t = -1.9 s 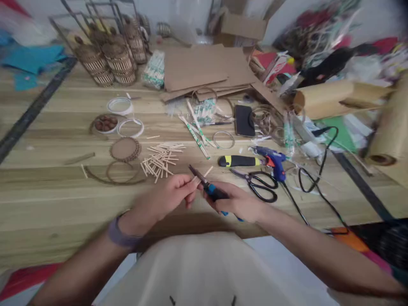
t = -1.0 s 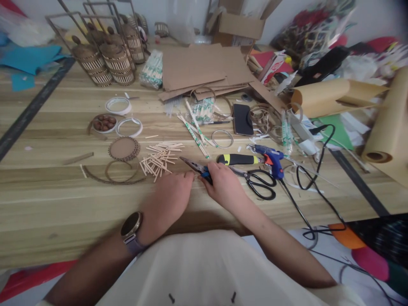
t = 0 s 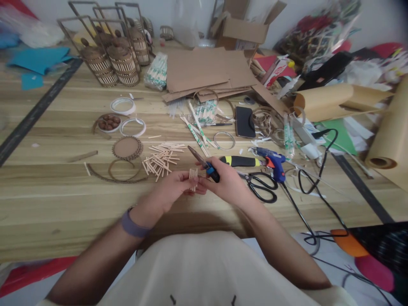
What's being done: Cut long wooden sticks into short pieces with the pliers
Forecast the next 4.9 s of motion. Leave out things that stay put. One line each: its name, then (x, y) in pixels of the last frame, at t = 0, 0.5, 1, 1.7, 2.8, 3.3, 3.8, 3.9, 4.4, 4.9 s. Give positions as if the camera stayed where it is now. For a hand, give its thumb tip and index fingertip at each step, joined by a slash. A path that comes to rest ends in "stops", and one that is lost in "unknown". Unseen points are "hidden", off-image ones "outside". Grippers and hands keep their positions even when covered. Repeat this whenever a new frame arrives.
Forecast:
blue-handled pliers: (208, 168) (207, 175) (204, 144) (202, 149) (243, 134) (212, 156) (195, 182) (197, 191) (293, 156) (220, 177)
small bunch of short wooden sticks: (193, 178) (192, 177) (161, 161) hidden hidden hidden hidden hidden hidden hidden
long wooden stick: hidden hidden hidden hidden (214, 160) (202, 154) (186, 182) (177, 177) (162, 172) (195, 189)
long wooden stick: hidden hidden hidden hidden (215, 159) (202, 154) (186, 184) (177, 178) (161, 174) (196, 190)
green-printed chopstick wrapper: hidden hidden (193, 131) (188, 134) (214, 161) (199, 172) (204, 206) (223, 192) (296, 134) (288, 161)
left hand: (203, 178)/(204, 184) (201, 175)/(204, 179) (159, 160)/(159, 163) (178, 171)/(183, 169) (195, 187)/(190, 205) (196, 188)/(193, 205) (175, 153)/(175, 162) (158, 148)/(160, 156) (141, 150)/(144, 150) (179, 156)/(178, 162)
right hand: (202, 177)/(200, 168) (193, 190)/(194, 172) (206, 150)/(209, 147) (202, 154)/(203, 155) (230, 131)/(232, 145) (202, 155)/(203, 163) (189, 186)/(194, 193) (192, 195)/(198, 200) (282, 156)/(286, 160) (215, 181)/(218, 183)

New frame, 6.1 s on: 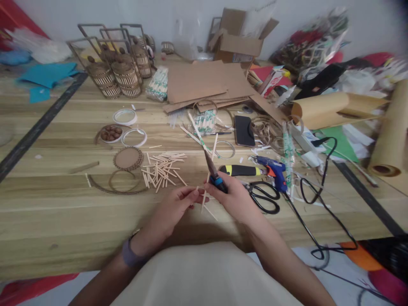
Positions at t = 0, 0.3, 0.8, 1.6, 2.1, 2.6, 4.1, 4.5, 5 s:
blue-handled pliers: (215, 178) (208, 179) (205, 190) (213, 205) (211, 203) (212, 206) (222, 190) (200, 188) (198, 185)
long wooden stick: (210, 170) (200, 173) (193, 168) (207, 180) (209, 181) (209, 183) (194, 171) (195, 191) (187, 192)
left hand: (202, 189)/(206, 197) (201, 191)/(204, 203) (200, 187)/(201, 197) (205, 202)/(207, 218) (205, 203)/(206, 221) (205, 205)/(202, 225) (182, 190)/(183, 202) (179, 198)/(184, 203) (178, 196)/(180, 207)
right hand: (205, 185)/(210, 190) (198, 183)/(200, 184) (191, 203)/(194, 182) (208, 219)/(207, 218) (206, 218)/(201, 221) (213, 219)/(208, 218) (213, 192)/(213, 192) (197, 190)/(199, 189) (189, 189)/(194, 191)

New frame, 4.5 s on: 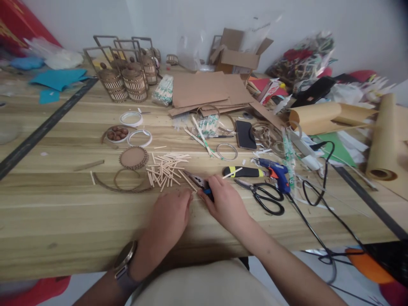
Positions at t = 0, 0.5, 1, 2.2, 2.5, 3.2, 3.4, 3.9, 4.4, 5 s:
blue-handled pliers: (205, 188) (204, 184) (192, 179) (209, 196) (204, 201) (210, 185) (214, 192) (228, 208) (219, 209) (220, 208)
long wooden stick: (200, 190) (192, 191) (188, 187) (184, 170) (187, 167) (195, 181) (198, 180) (206, 188) (210, 193) (212, 194)
left hand: (184, 197)/(188, 203) (184, 194)/(185, 206) (189, 183)/(189, 194) (199, 185)/(197, 193) (203, 184)/(203, 193) (210, 188)/(208, 197) (206, 192)/(207, 200) (207, 201)/(208, 214) (214, 205)/(214, 218) (218, 205)/(215, 221)
right hand: (201, 190)/(204, 189) (195, 188)/(199, 190) (187, 185)/(179, 177) (205, 197)/(202, 207) (207, 213)/(198, 211) (199, 203)/(206, 183) (203, 214)/(208, 190) (229, 224)/(222, 221) (221, 223)/(211, 223) (223, 228)/(209, 219)

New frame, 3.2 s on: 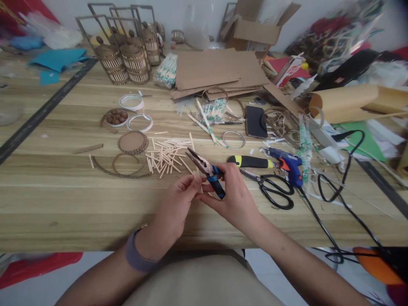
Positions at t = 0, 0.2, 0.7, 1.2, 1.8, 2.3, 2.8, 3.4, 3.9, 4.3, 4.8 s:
blue-handled pliers: (212, 173) (216, 181) (230, 198) (220, 198) (221, 198) (221, 197) (218, 196) (219, 198) (233, 182) (215, 170) (211, 168)
long wooden stick: (196, 168) (199, 167) (206, 176) (210, 181) (213, 182) (214, 182) (212, 181) (212, 184) (196, 160) (203, 181) (201, 178)
left hand: (211, 175)/(209, 185) (207, 180)/(208, 188) (207, 190)/(207, 203) (214, 194)/(214, 207) (219, 194)/(215, 211) (217, 194)/(212, 213) (210, 191)/(204, 212) (209, 192)/(199, 214) (192, 175)/(187, 195) (194, 184)/(196, 190) (190, 181)/(190, 187)
right hand: (199, 191)/(207, 170) (202, 202)/(209, 178) (231, 214)/(223, 211) (221, 214)/(211, 212) (223, 219)/(208, 208) (224, 219)/(217, 212) (223, 218)/(218, 212) (226, 221)/(220, 215) (224, 196)/(223, 193) (208, 176)/(211, 170) (207, 174)/(212, 170)

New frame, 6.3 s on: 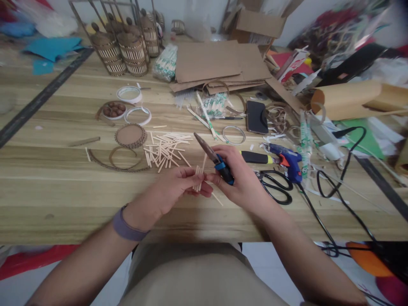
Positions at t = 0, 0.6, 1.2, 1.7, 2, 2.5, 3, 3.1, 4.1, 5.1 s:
blue-handled pliers: (220, 165) (209, 172) (235, 195) (225, 192) (226, 193) (225, 195) (223, 194) (223, 194) (236, 167) (205, 164)
long wooden stick: (202, 172) (202, 169) (206, 179) (210, 185) (211, 185) (212, 186) (208, 185) (208, 185) (191, 168) (196, 170)
left hand: (211, 176)/(209, 181) (212, 179)/(207, 182) (210, 185)/(212, 192) (218, 190)/(220, 205) (220, 192)/(216, 211) (217, 190)/(212, 209) (212, 185)/(205, 211) (212, 186)/(205, 210) (193, 172)/(184, 191) (189, 174)/(189, 180)
right hand: (207, 174)/(207, 159) (195, 191)/(202, 161) (235, 210)/(226, 205) (228, 210)/(216, 206) (227, 213)/(214, 205) (225, 211)/(221, 208) (227, 215)/(214, 205) (226, 215)/(217, 206) (224, 176)/(221, 172) (203, 168)/(207, 166)

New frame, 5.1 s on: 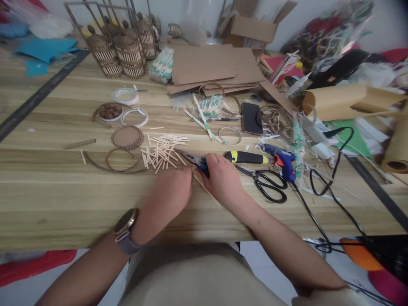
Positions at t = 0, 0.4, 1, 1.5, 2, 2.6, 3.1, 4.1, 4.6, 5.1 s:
blue-handled pliers: (202, 165) (205, 175) (208, 172) (212, 165) (197, 174) (226, 140) (217, 138) (233, 188) (220, 183) (218, 184)
long wooden stick: (193, 171) (193, 182) (192, 175) (183, 171) (149, 147) hidden hidden hidden hidden hidden
long wooden stick: (200, 181) (200, 181) (200, 181) (200, 181) (189, 167) (217, 134) (206, 147) (204, 145) (213, 158) (215, 160)
left hand: (186, 175)/(187, 181) (205, 175)/(201, 184) (206, 170)/(203, 176) (196, 164)/(193, 171) (157, 146)/(160, 154) (182, 143)/(179, 145) (208, 164)/(208, 172) (205, 167)/(204, 178) (210, 180)/(211, 189) (211, 183)/(209, 193)
right hand: (200, 169)/(203, 167) (203, 180)/(203, 179) (197, 184)/(198, 168) (202, 175)/(204, 167) (205, 181)/(202, 175) (213, 149)/(214, 148) (204, 146)/(206, 144) (228, 199)/(221, 195) (217, 197)/(208, 193) (212, 198)/(205, 193)

